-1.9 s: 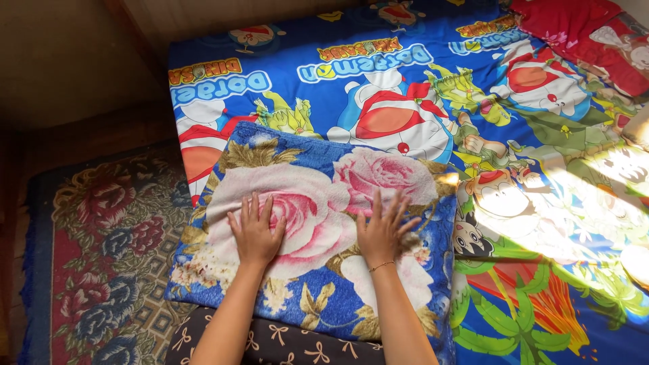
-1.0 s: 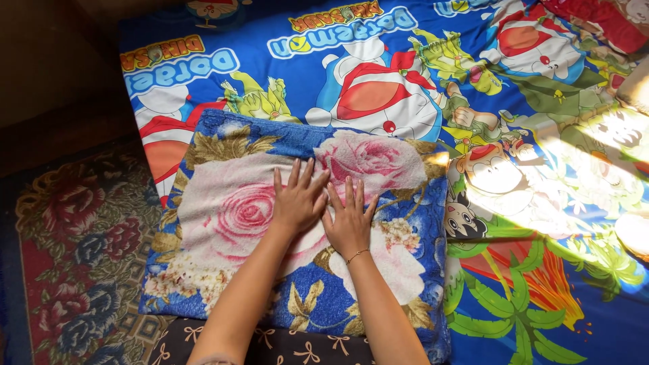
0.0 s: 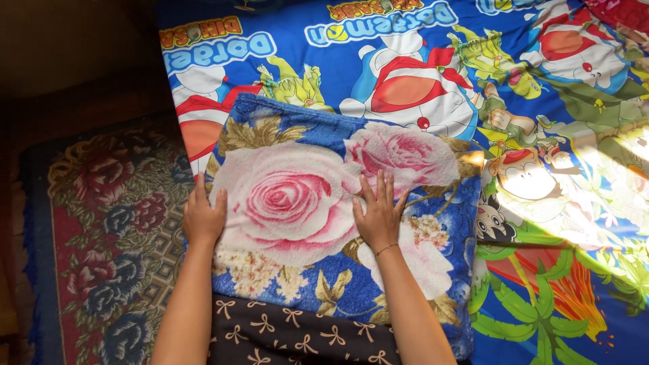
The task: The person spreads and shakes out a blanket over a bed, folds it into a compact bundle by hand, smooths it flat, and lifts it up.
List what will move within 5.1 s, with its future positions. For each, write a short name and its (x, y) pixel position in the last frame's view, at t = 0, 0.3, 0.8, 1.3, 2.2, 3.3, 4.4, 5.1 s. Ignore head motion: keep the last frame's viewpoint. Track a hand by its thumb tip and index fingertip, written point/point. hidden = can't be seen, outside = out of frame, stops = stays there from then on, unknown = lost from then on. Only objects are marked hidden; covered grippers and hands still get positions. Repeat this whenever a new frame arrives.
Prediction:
blue floral blanket: (333, 215) (335, 219) (354, 226) (416, 215) (409, 230) (326, 241) (335, 244) (326, 222)
left hand: (225, 191)/(201, 174) (215, 213)/(211, 205) (273, 217)/(287, 207) (484, 284)/(449, 213) (382, 214)/(354, 177) (275, 223)/(258, 196) (335, 176)/(326, 149) (332, 219)/(327, 193)
right hand: (356, 200)/(363, 176) (334, 212)/(344, 184) (313, 224)/(307, 203) (511, 242)/(468, 227) (462, 235)/(461, 225) (370, 229)/(388, 208) (333, 209)/(341, 183) (338, 216)/(339, 191)

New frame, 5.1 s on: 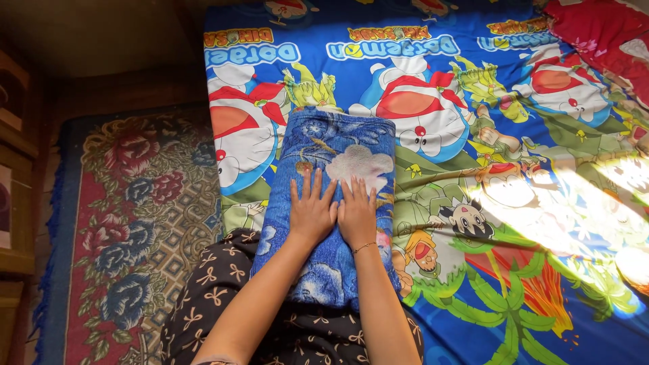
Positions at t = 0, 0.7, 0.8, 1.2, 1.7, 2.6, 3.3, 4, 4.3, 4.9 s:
blue floral blanket: (331, 206) (321, 204) (322, 207) (325, 210) (326, 213) (330, 217) (327, 220) (323, 223) (321, 210) (323, 210)
left hand: (336, 203)/(334, 181) (351, 288)/(355, 257) (351, 297)/(358, 268) (332, 226)/(333, 204) (298, 195)/(275, 171) (289, 191)/(266, 180) (291, 193)/(268, 181) (316, 226)/(306, 194) (341, 263)/(342, 230) (329, 314)/(364, 277)
right hand: (341, 202)/(344, 180) (358, 195)/(358, 180) (358, 195)/(358, 180) (358, 199)/(360, 183) (358, 200)/(375, 181) (294, 219)/(304, 192) (345, 204)/(359, 186) (366, 216)/(386, 195) (363, 237)/(384, 213) (356, 262)/(375, 238)

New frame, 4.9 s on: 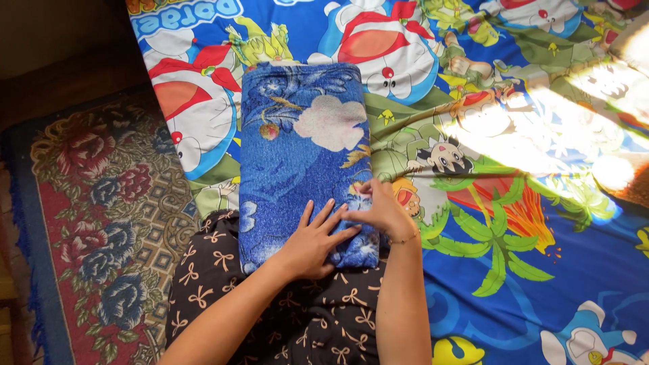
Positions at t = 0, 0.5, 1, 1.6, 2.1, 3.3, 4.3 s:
left hand: (327, 267)/(356, 227) (331, 228)/(341, 209) (344, 248)/(356, 233) (309, 188)/(301, 159) (266, 144)/(244, 126) (316, 176)/(309, 149) (294, 162)/(273, 132)
right hand: (347, 214)/(364, 188) (345, 238)/(355, 194) (364, 241)/(365, 226) (325, 188)/(326, 165) (328, 161)/(339, 135) (323, 171)/(331, 148) (343, 154)/(373, 132)

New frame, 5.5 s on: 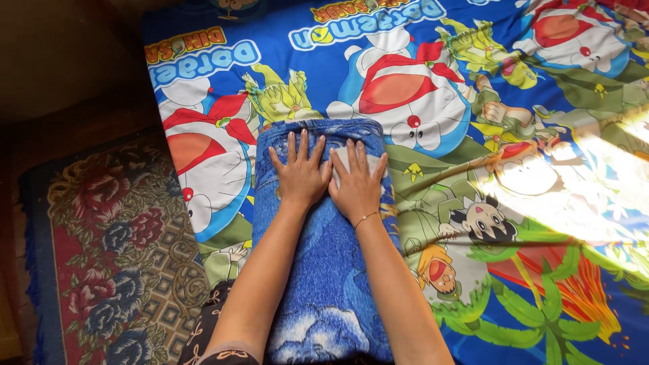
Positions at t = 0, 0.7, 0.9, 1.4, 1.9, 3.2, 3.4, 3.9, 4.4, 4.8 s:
blue floral blanket: (322, 235) (327, 230) (331, 230) (336, 222) (336, 216) (160, 63) outside hidden hidden hidden
left hand: (329, 162)/(322, 138) (311, 146)/(293, 123) (308, 152)/(287, 128) (294, 185)/(268, 160) (288, 204)/(257, 196) outside/(57, 35) outside unknown
right hand: (332, 179)/(332, 150) (361, 153)/(386, 135) (373, 161)/(398, 158) (400, 190)/(394, 196) (396, 204)/(386, 196) (296, 40)/(290, 55) outside/(258, 8) unknown

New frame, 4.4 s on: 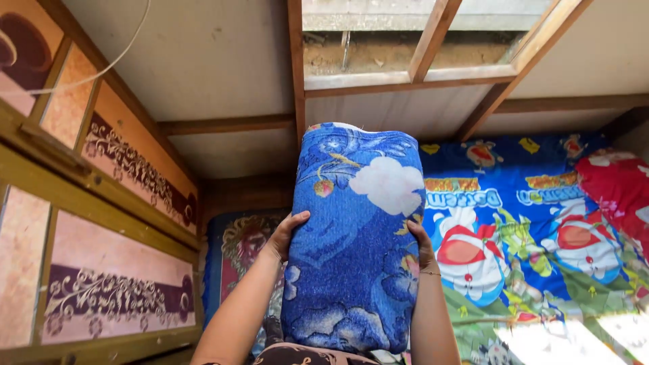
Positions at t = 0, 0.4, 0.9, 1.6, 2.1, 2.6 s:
blue floral blanket: (355, 236) (358, 198) (357, 137) (357, 116) (354, 105) (349, 110)
left hand: (305, 212)/(319, 206) (313, 171)/(325, 169) (319, 115)/(325, 119) (329, 99)/(327, 100) (332, 99)/(319, 80) (337, 116)/(332, 98)
right hand: (410, 222)/(397, 214) (409, 188)/(398, 186) (394, 122)/(385, 124) (388, 102)/(385, 106) (381, 95)/(387, 90) (361, 116)/(363, 105)

